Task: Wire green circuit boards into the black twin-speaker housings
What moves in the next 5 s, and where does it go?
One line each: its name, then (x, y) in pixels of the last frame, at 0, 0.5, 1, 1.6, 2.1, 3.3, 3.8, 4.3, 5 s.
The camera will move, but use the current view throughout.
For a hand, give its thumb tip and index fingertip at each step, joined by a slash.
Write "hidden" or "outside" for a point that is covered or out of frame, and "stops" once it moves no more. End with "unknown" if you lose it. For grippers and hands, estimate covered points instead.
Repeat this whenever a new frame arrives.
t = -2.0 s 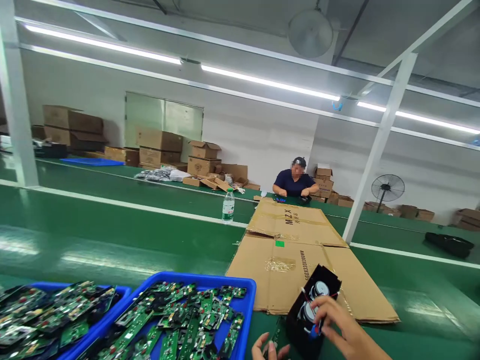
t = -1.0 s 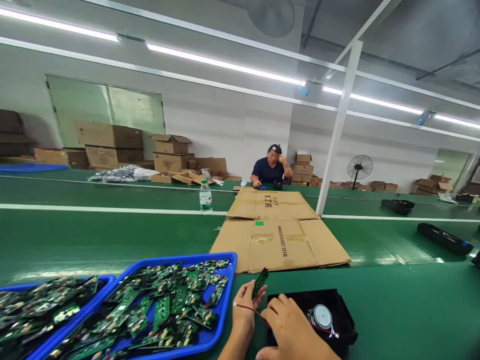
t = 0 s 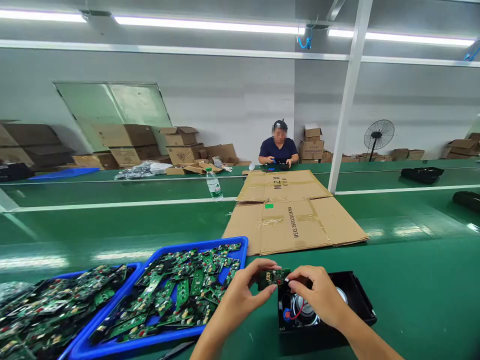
green circuit board: (273, 278) (287, 271) (289, 271) (289, 272) (294, 271) (309, 290) (312, 295) (313, 297) (316, 298)
left hand: (273, 286)/(276, 266) (290, 278)/(290, 265) (292, 282)/(291, 275) (293, 280)/(293, 275) (292, 282)/(289, 281) (316, 293)/(313, 285) (311, 298)/(314, 291) (313, 303)/(318, 297) (311, 304)/(320, 304)
right hand: (290, 282)/(286, 285) (297, 276)/(299, 289) (300, 273)/(304, 288) (301, 271)/(302, 287) (305, 273)/(299, 288) (336, 290)/(330, 291) (327, 299)/(325, 305) (325, 299)/(324, 311) (325, 303)/(321, 300)

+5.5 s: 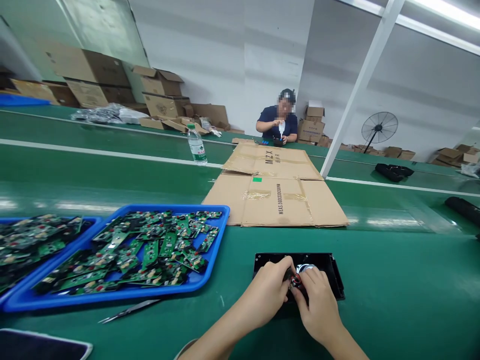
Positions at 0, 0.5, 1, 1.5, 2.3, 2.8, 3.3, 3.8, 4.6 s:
green circuit board: (292, 277) (278, 271) (281, 267) (284, 272) (286, 277) (288, 275) (278, 272) (303, 273) (307, 278)
left hand: (287, 279)/(294, 281) (278, 278)/(283, 275) (285, 267)/(289, 264) (290, 273)/(293, 269) (290, 281)/(296, 277) (289, 276)/(294, 273) (282, 279)/(288, 268) (301, 279)/(300, 282) (304, 287)/(304, 297)
right hand: (297, 285)/(293, 283) (291, 282)/(291, 274) (298, 277)/(294, 282) (300, 280)/(298, 287) (298, 282)/(298, 272) (297, 279)/(295, 274) (298, 280)/(304, 265) (319, 275)/(313, 269) (326, 276)/(320, 277)

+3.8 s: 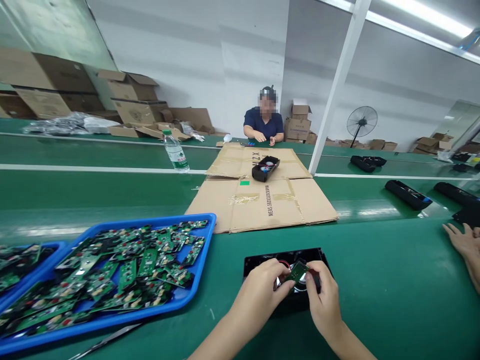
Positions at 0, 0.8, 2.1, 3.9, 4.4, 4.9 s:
black twin-speaker housing: (287, 280) (287, 280) (284, 282) (429, 278) (429, 278) hidden
green circuit board: (297, 272) (302, 277) (270, 263) (389, 262) hidden hidden
black twin-speaker housing: (265, 168) (265, 168) (265, 168) (275, 215) (294, 309) (292, 312)
left hand: (291, 281)/(291, 284) (295, 289)/(295, 299) (268, 258)/(268, 266) (257, 234)/(250, 230) outside/(241, 310) (167, 287)/(188, 273)
right hand: (309, 274)/(303, 269) (315, 275)/(308, 276) (295, 305)/(292, 257) unknown

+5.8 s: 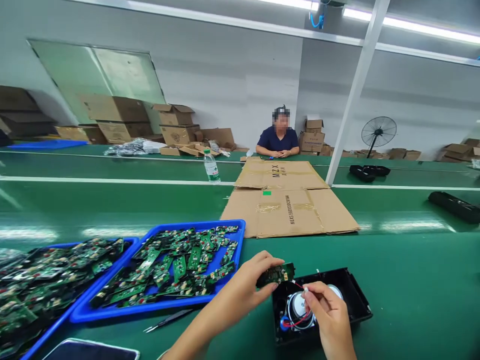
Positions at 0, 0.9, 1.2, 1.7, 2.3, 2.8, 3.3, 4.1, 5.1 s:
black twin-speaker housing: (320, 308) (320, 308) (320, 308) (320, 308) (320, 308) (317, 307) (302, 303) (307, 300) (307, 300)
green circuit board: (275, 275) (284, 285) (288, 293) (299, 295) (301, 295) (278, 316) (287, 286) stops
left hand: (273, 285)/(285, 266) (291, 291)/(289, 297) (295, 300)/(287, 312) (305, 310)/(302, 308) (306, 310)/(304, 312) (295, 315)/(288, 316) (296, 292)/(293, 281) (293, 291)/(300, 287) (285, 293)/(293, 295)
right hand: (306, 291)/(302, 289) (307, 299)/(302, 307) (307, 299)/(300, 305) (308, 302)/(302, 310) (309, 300)/(301, 307) (312, 332)/(317, 336) (317, 275)/(315, 278) (299, 297)/(298, 310) (293, 306)/(289, 299)

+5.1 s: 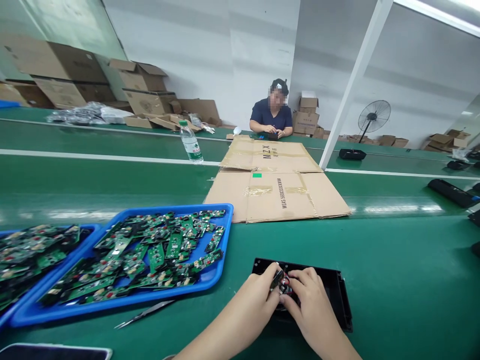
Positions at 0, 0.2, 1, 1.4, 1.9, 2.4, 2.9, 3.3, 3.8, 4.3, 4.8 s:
green circuit board: (278, 279) (270, 271) (278, 277) (281, 280) (283, 284) (271, 274) (267, 274) (278, 284) (279, 281) (286, 294) (292, 298)
left hand: (277, 284)/(285, 284) (271, 276)/(276, 274) (285, 282)/(289, 279) (281, 286)/(292, 286) (285, 285)/(295, 286) (275, 277)/(278, 270) (270, 279)/(272, 270) (279, 268)/(263, 286) (274, 257)/(268, 292) (295, 273)/(294, 302) (295, 275)/(282, 307)
right hand: (285, 294)/(281, 287) (294, 279)/(293, 283) (292, 289)/(288, 304) (291, 290)/(288, 307) (291, 289)/(285, 279) (295, 308)/(290, 271) (312, 274)/(308, 259) (302, 281)/(299, 267) (296, 331)/(286, 277) (301, 296)/(291, 292) (301, 295)/(293, 296)

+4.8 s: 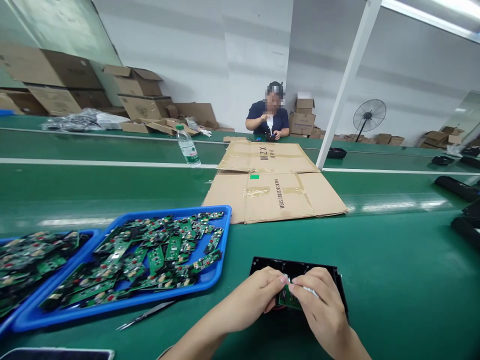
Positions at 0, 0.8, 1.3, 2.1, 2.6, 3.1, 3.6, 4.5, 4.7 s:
black twin-speaker housing: (297, 292) (298, 293) (335, 288) (430, 276) (430, 276) hidden hidden hidden hidden
green circuit board: (290, 295) (415, 240) (415, 240) (415, 240) hidden hidden hidden hidden hidden
green circuit board: hidden hidden (212, 253) (259, 263) (267, 287) (232, 273) (179, 254) (212, 241) (221, 249)
black twin-speaker housing: (269, 137) (269, 137) (269, 137) (269, 137) (269, 137) (269, 137) (272, 175) (274, 226) (266, 284)
left hand: (291, 271)/(279, 302) (234, 255)/(237, 254) (217, 256)/(213, 253) (262, 250)/(261, 248) (278, 279)/(277, 270) (242, 251)/(247, 252) (174, 225)/(198, 228) (202, 226)/(211, 213) (217, 234)/(226, 218)
right hand: (297, 290)/(289, 290) (308, 317)/(295, 267) unknown

